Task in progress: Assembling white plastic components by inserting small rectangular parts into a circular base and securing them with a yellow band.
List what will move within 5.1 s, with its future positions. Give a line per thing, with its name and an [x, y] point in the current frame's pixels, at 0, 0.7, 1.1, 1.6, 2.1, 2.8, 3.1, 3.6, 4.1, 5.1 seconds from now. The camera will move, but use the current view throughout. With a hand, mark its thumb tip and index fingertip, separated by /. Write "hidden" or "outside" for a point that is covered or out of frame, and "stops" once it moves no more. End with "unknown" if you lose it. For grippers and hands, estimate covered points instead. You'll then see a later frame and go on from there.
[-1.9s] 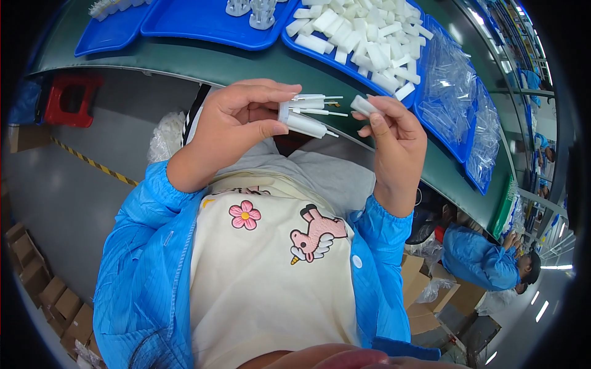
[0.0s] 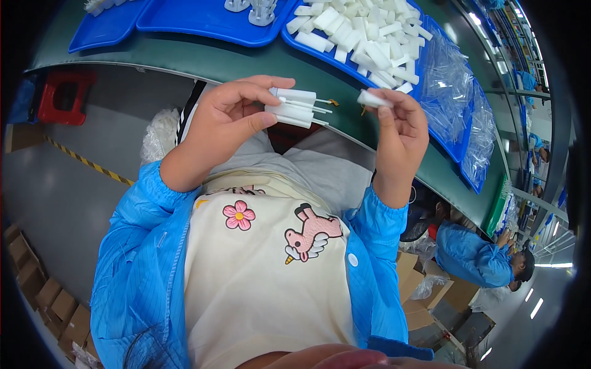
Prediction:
circular pronged base with white inserts: [292, 107] [305, 119] [281, 105] [289, 107] [288, 108] [298, 119] [298, 121] [288, 132] [298, 128] [285, 137]
white rectangular insert: [373, 100] [311, 118] hidden hidden hidden hidden hidden hidden hidden hidden
clear plastic sleeve: hidden hidden hidden hidden [442, 100] [345, 124] [332, 123] [321, 130] [333, 129] [293, 143]
left hand: [272, 123]/[277, 99] [286, 138]/[305, 104] [261, 119]/[268, 84] [267, 122]/[274, 95] [266, 119]/[271, 89] [278, 139]/[293, 105] [281, 146]/[290, 115] [269, 149]/[289, 127] [281, 153]/[299, 127] [268, 187]/[283, 134]
right hand: [382, 105]/[384, 93] [324, 126]/[333, 116] [459, 113]/[464, 109] [428, 93]/[436, 82] [445, 101]/[450, 92] [373, 116]/[357, 119] [354, 118]/[342, 118] [344, 120]/[331, 120] [345, 124]/[347, 116] [282, 153]/[312, 128]

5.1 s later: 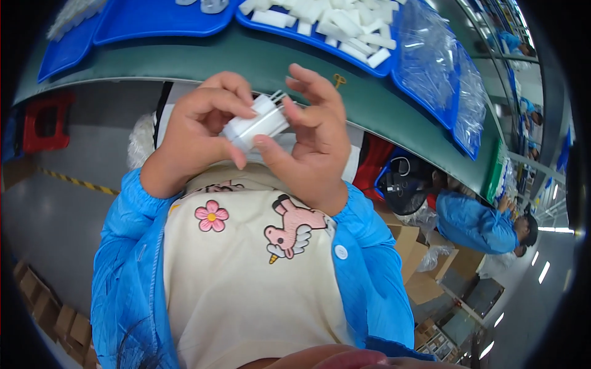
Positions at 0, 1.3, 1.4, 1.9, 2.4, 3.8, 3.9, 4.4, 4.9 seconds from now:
circular pronged base with white inserts: [256, 122] [258, 89] [261, 95] [283, 97] [295, 91] [286, 92] [288, 94] [286, 82] [272, 74]
clear plastic sleeve: hidden [409, 72] [377, 87] [342, 98] [339, 93] [323, 86] [311, 95] [299, 91] hidden
left hand: [244, 178]/[253, 119] [234, 105]/[242, 70] [239, 114]/[248, 76] [262, 129]/[269, 89] [275, 117]/[294, 84] [275, 135]/[287, 94] [275, 131]/[283, 92] [263, 119]/[272, 73] [244, 83]/[263, 56]
right hand: [256, 140]/[284, 108] [424, 71]/[416, 59] [396, 86]/[386, 74] [358, 101]/[355, 87] [352, 99]/[353, 87] [310, 101]/[337, 73] [295, 109]/[329, 77] [363, 63]/[390, 40] [402, 25]/[410, 18]

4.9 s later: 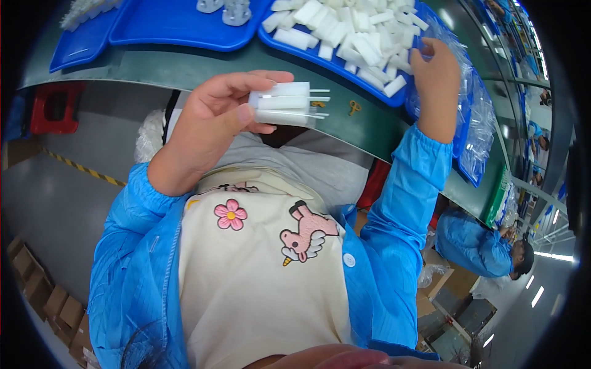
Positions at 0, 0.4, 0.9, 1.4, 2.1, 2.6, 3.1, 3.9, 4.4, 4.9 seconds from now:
circular pronged base with white inserts: [281, 103] [286, 108] [294, 121] [284, 127] [272, 134] [284, 128] [290, 133] [255, 87] [286, 99] [283, 108]
clear plastic sleeve: hidden [377, 92] [343, 122] [331, 125] [315, 132] [313, 129] [303, 140] hidden hidden hidden
clear plastic sleeve: hidden hidden hidden hidden hidden hidden hidden hidden [431, 86] [365, 111]
left hand: [252, 112]/[272, 83] [264, 135]/[276, 92] [275, 158]/[281, 113] [267, 159]/[287, 124] [260, 161]/[283, 130] [273, 162]/[291, 129] [280, 172]/[290, 131] [228, 94]/[247, 59] [270, 107]/[280, 83] [266, 130]/[279, 89]
right hand: [416, 49]/[425, 41] [401, 98]/[398, 82] [363, 129]/[365, 111] [350, 131]/[354, 115] [337, 134]/[338, 118] [330, 128]/[333, 114] [300, 145]/[327, 118] [410, 83]/[421, 74] [424, 91]/[430, 79] [379, 121]/[384, 99]

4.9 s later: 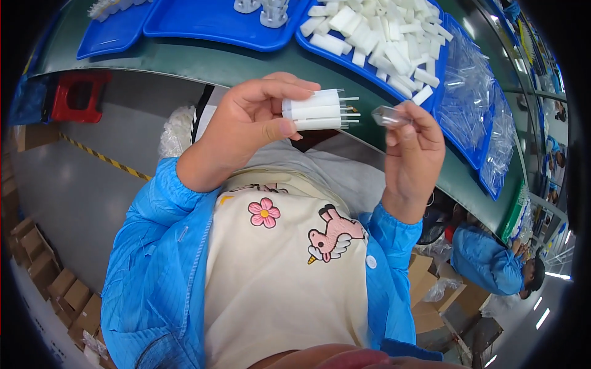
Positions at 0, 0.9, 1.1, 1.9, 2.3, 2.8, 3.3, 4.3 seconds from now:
circular pronged base with white inserts: [313, 110] [318, 124] [311, 133] [322, 130] [304, 103] [308, 106] [318, 118] [309, 138]
clear plastic sleeve: [391, 117] [367, 131] [351, 143] [332, 138] hidden hidden hidden hidden
clear plastic sleeve: hidden hidden hidden hidden hidden hidden [436, 122] [348, 142]
left hand: [296, 130]/[309, 91] [298, 142]/[319, 116] [294, 150]/[310, 125] [308, 169]/[320, 127] [289, 130]/[299, 79] [283, 119]/[302, 84] [296, 129]/[313, 97] [284, 157]/[313, 141]
right hand: [405, 128]/[409, 106] [366, 143]/[382, 127] [360, 151]/[373, 132] [324, 148]/[353, 123] [425, 114]/[445, 101] [446, 120]/[447, 105] [442, 129]/[450, 110] [360, 149]/[370, 132]

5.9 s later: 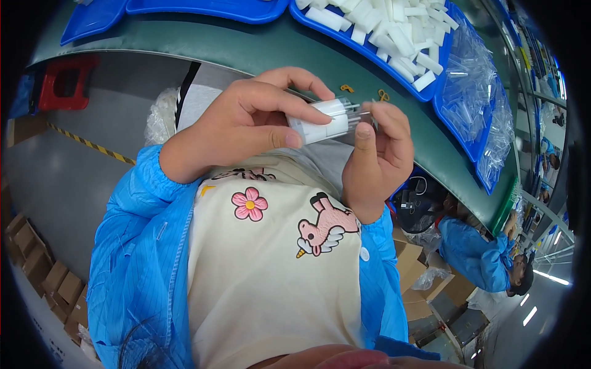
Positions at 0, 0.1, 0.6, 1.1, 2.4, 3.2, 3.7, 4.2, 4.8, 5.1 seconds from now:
circular pronged base with white inserts: [320, 121] [320, 123] [313, 113] [284, 103] [313, 147] [309, 131] [306, 142] [297, 138] [290, 160] [299, 144]
clear plastic sleeve: [356, 117] [349, 120] [318, 120] hidden hidden hidden hidden hidden hidden hidden
yellow rubber band: [383, 95] [383, 95] [383, 95] [383, 95] [355, 140] [353, 122] [348, 136] [344, 124] hidden hidden
left hand: [301, 152]/[325, 119] [301, 160]/[323, 119] [292, 147]/[314, 86] [294, 118]/[314, 76] [317, 175]/[341, 144] [316, 169]/[349, 119] [308, 187]/[336, 153] [307, 183]/[340, 118] [287, 200]/[311, 173] [306, 186]/[321, 147]
right hand: [346, 131]/[370, 107] [337, 130]/[372, 104] [356, 122]/[371, 101] [388, 106]/[394, 95] [352, 136]/[360, 128] [357, 128]/[361, 122] [347, 126]/[354, 118] [358, 131]/[362, 126] [395, 104]/[383, 113] [319, 221]/[319, 214]

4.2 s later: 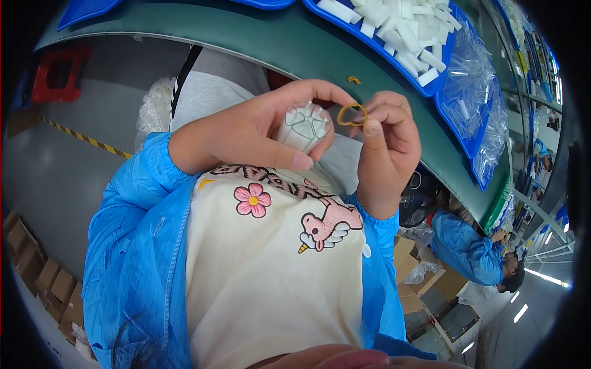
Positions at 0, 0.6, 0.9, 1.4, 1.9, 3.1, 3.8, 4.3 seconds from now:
circular pronged base with white inserts: [304, 126] [294, 149] [302, 133] [287, 92] [311, 132] hidden hidden hidden
left hand: [315, 172]/[347, 108] [290, 190]/[315, 163] [309, 176]/[323, 138] [298, 118]/[305, 63] [287, 126]/[340, 94] unknown
right hand: [363, 122]/[368, 118] [401, 98]/[389, 105] [326, 212]/[325, 204] [345, 139]/[343, 97] [293, 140]/[318, 102] [321, 76]/[330, 56] [337, 82]/[346, 69] [332, 127]/[333, 113]

